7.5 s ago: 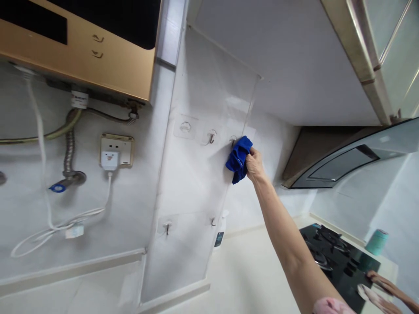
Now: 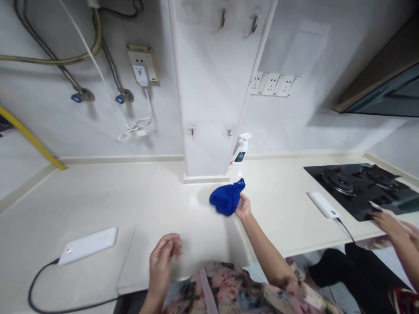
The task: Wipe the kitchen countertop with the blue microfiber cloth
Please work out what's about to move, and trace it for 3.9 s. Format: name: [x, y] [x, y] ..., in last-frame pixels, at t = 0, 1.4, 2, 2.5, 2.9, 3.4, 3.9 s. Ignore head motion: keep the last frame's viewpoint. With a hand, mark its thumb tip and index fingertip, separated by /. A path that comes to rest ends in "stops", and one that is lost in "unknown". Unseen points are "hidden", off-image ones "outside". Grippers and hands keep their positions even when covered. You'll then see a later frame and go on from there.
blue microfiber cloth: [227, 197] [188, 179] [191, 180] [187, 172] [186, 176] [184, 193] [207, 203]
left hand: [172, 238]/[171, 238] [185, 170]/[185, 169] [185, 175]/[185, 173] [185, 169]/[188, 165] [185, 174]/[188, 171] [184, 190]/[186, 186] [211, 200]/[219, 196]
right hand: [235, 189]/[227, 194] [255, 219]/[256, 209] [256, 220]/[257, 208] [255, 220]/[259, 206] [257, 219]/[259, 210] stops

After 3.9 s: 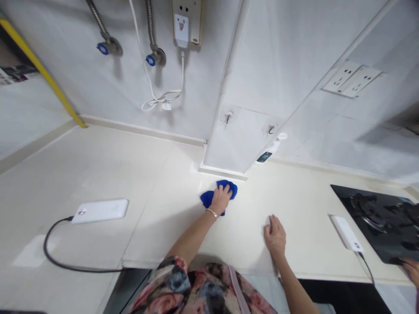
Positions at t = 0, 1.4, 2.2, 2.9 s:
blue microfiber cloth: [219, 196] [190, 159] [143, 162] [166, 181]
left hand: [224, 195]/[232, 193] [198, 155]/[200, 151] [152, 155]/[150, 150] [177, 177]/[179, 171]

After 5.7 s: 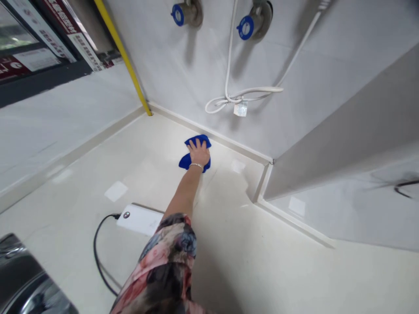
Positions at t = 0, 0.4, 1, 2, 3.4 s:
blue microfiber cloth: [196, 153] [212, 166] [227, 208] [307, 284] [222, 202]
left hand: [207, 150]/[202, 141] [226, 166]/[226, 157] [243, 213]/[245, 201] [329, 310]/[341, 304] [236, 201]/[235, 188]

